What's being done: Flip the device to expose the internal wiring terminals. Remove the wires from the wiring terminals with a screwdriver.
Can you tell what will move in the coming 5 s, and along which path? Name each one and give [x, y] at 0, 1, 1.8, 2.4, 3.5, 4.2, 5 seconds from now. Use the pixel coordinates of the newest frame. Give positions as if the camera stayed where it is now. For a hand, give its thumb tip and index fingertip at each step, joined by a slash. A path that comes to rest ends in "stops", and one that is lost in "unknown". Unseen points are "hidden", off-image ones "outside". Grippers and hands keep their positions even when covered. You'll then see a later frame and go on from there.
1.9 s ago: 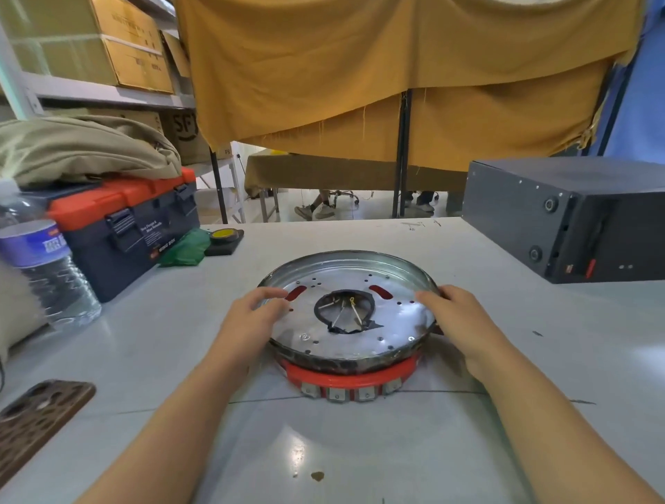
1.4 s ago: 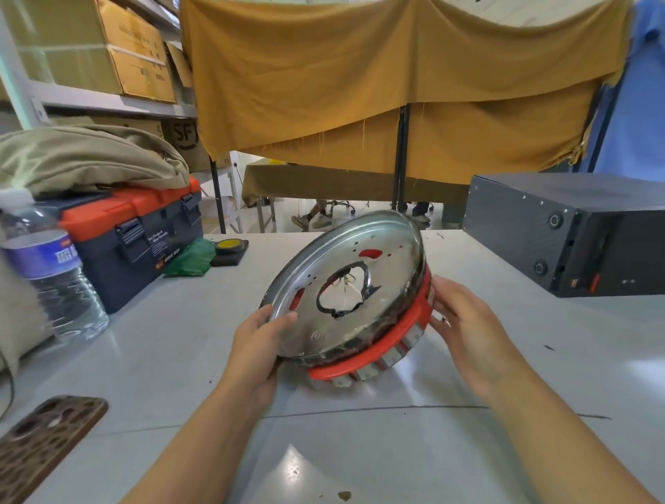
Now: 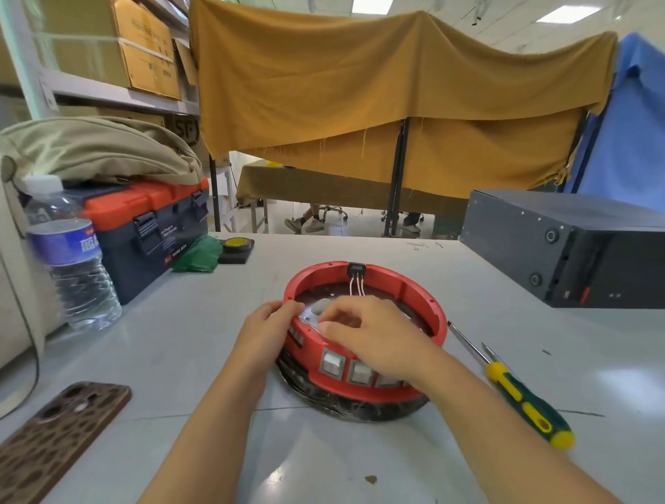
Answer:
round red and black electric cooker base: [359, 341] [372, 357] [377, 360] [382, 364] [379, 371] [385, 379] [392, 395]
green and yellow screwdriver: [514, 390] [519, 401] [524, 325] [507, 297] [504, 269] [468, 270] [456, 261]
left hand: [301, 305]/[304, 306] [304, 316]/[313, 301] [306, 317]/[319, 304] [312, 315]/[326, 300] [321, 301]/[324, 299] [308, 319]/[316, 321] [320, 315]/[328, 309]
right hand: [314, 322]/[309, 323] [473, 362]/[484, 359] [491, 274]/[474, 274] [483, 272]/[463, 267] [473, 252]/[441, 277] [439, 267]/[436, 273] [432, 259]/[431, 268]

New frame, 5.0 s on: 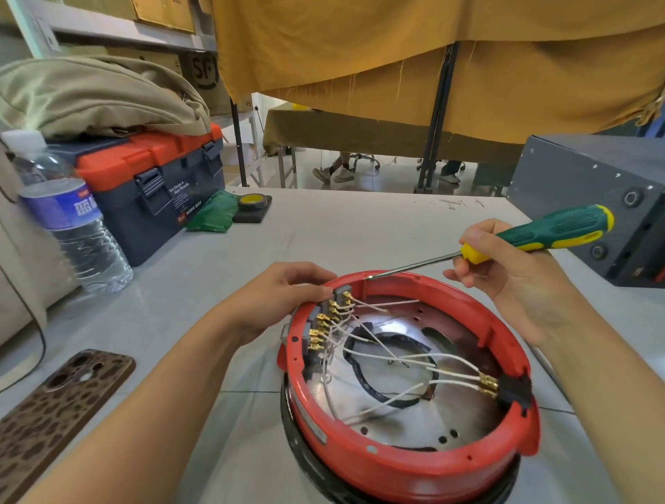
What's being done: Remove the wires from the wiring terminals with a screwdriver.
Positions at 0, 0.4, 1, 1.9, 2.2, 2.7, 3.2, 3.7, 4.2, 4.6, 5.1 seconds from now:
green and yellow screwdriver: [501, 244] [496, 228] [485, 201] [481, 203] [481, 214] [477, 227] [474, 237] [483, 212] [483, 207] [484, 209] [480, 221]
left hand: [329, 291]/[339, 284] [350, 279]/[369, 274] [365, 272]/[384, 267] stops
right hand: [467, 237]/[465, 246] [445, 217]/[459, 238] [439, 198]/[447, 215] [436, 205]/[446, 222] [446, 209]/[458, 224] [452, 221]/[461, 233] [453, 232]/[460, 241] [453, 206]/[463, 219] [452, 206]/[464, 218] [453, 207]/[464, 219] [455, 214]/[464, 225]

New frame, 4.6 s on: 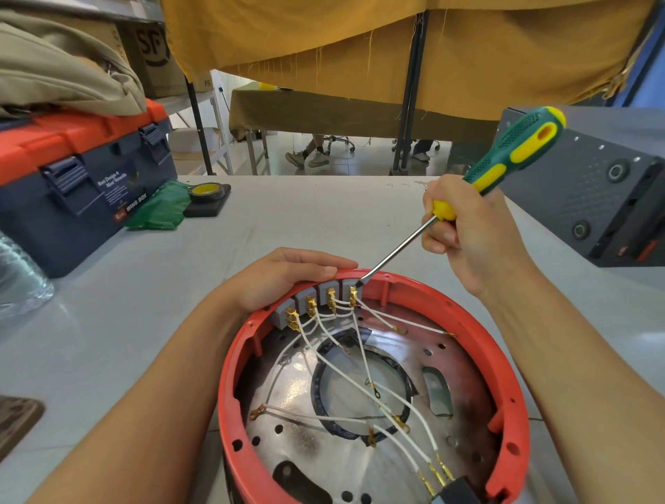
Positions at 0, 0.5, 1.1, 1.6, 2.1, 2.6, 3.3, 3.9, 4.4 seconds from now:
round red and black electric cooker base: [373, 395] [372, 394] [371, 394] [363, 392] [366, 393] [369, 411] [378, 413] [369, 411] [366, 406]
green and yellow screwdriver: [464, 192] [460, 206] [455, 222] [455, 210] [459, 195] [529, 226] [558, 225] [532, 205] [498, 186]
left hand: [333, 274]/[356, 267] [333, 275]/[355, 268] [335, 274]/[357, 267] [332, 275]/[352, 270] [308, 278]/[311, 273] [328, 290]/[351, 277] [360, 285]/[386, 273] [355, 282]/[381, 270] [349, 282]/[375, 269]
right hand: [428, 191]/[441, 205] [431, 198]/[442, 212] [432, 214]/[447, 225] [428, 197]/[439, 210] [430, 163]/[423, 198] [485, 218]/[477, 229] [509, 197]/[517, 240] [485, 178]/[495, 226] [459, 178]/[471, 205]

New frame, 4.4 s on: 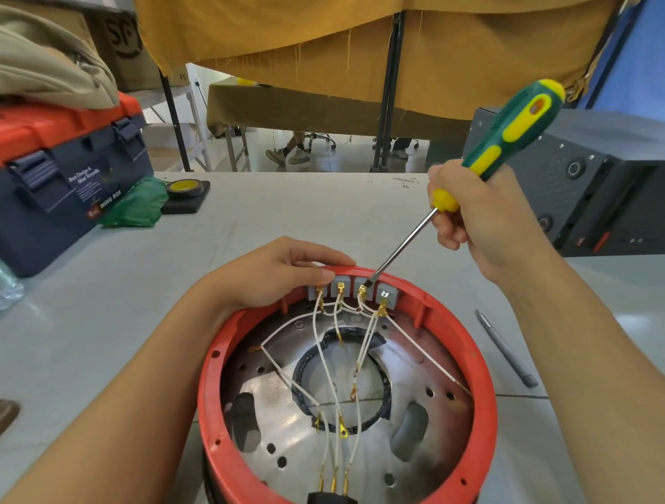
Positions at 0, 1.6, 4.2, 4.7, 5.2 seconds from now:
round red and black electric cooker base: [347, 391] [350, 407] [357, 410] [351, 406] [350, 407]
green and yellow screwdriver: [465, 181] [493, 272] [482, 285] [512, 269] [521, 252]
short white wire with brass terminals: [370, 325] [369, 343] hidden hidden [177, 336]
left hand: [330, 274]/[354, 261] [387, 348]/[365, 339] [284, 291]/[289, 267] [277, 281]/[311, 265] [338, 289]/[348, 252]
right hand: [430, 173]/[441, 198] [437, 250]/[429, 251] [427, 261]/[423, 270] [468, 247]/[464, 270] [476, 228]/[464, 258]

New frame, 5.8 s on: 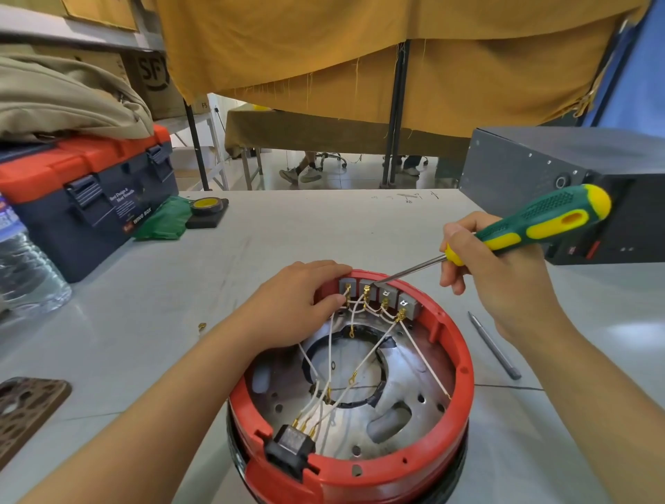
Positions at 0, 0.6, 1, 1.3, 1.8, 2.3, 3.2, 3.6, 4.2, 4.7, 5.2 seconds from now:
green and yellow screwdriver: [488, 242] [475, 226] [468, 212] [462, 225] [478, 223] [476, 231] [476, 228] [477, 233] [486, 232] [486, 240] [486, 245]
left hand: [344, 290]/[357, 261] [353, 301]/[348, 293] [359, 305]/[358, 305] [361, 308]/[359, 307] [361, 307]/[359, 307] [361, 308]/[360, 307] [362, 309]/[360, 307] [362, 310]/[358, 309] [364, 310]/[358, 310] [361, 307]/[357, 309] [361, 300]/[354, 307]
right hand: [450, 221]/[444, 248] [432, 211]/[437, 242] [435, 200]/[434, 229] [432, 221]/[435, 241] [442, 211]/[439, 237] [435, 222]/[437, 246] [450, 223]/[458, 239] [453, 226]/[456, 241] [456, 223]/[459, 244] [459, 230]/[466, 250] [460, 234]/[464, 250]

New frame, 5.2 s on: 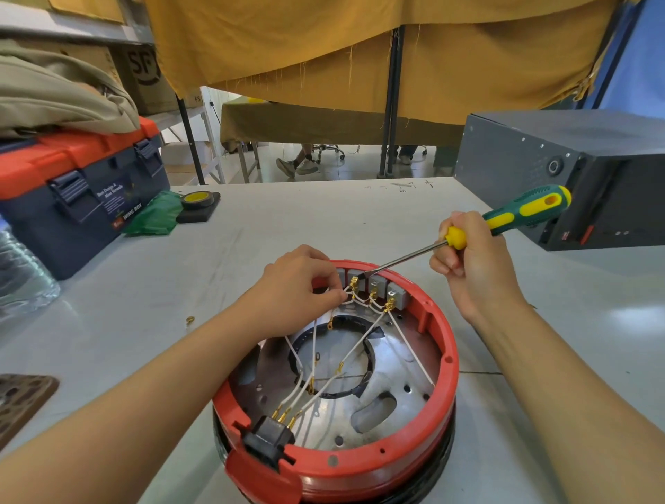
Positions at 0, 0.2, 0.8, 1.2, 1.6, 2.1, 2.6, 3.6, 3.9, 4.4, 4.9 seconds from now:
green and yellow screwdriver: [472, 231] [456, 240] [470, 224] [467, 232] [464, 231] [460, 227] [473, 218] [466, 227] [455, 227] [464, 228] [426, 246]
short white wire with brass terminals: [339, 297] [340, 297] [341, 298] [341, 298] [341, 299] [343, 299] [342, 299] [338, 298] [340, 296] [333, 293] [239, 260]
left hand: [347, 289]/[340, 297] [348, 291]/[341, 299] [350, 290]/[342, 300] [349, 291]/[342, 299] [350, 293]/[344, 300] [352, 295]/[344, 301] [352, 294]/[344, 299] [347, 293]/[342, 298] [348, 293]/[345, 298] [344, 275]/[343, 283] [238, 266]/[244, 270]
right hand: [446, 220]/[449, 236] [435, 229]/[437, 245] [442, 211]/[442, 233] [446, 221]/[451, 234] [444, 222]/[452, 235] [442, 220]/[451, 232] [444, 210]/[447, 230] [442, 218]/[447, 233] [432, 215]/[439, 233] [437, 204]/[424, 221] [384, 239]/[378, 240]

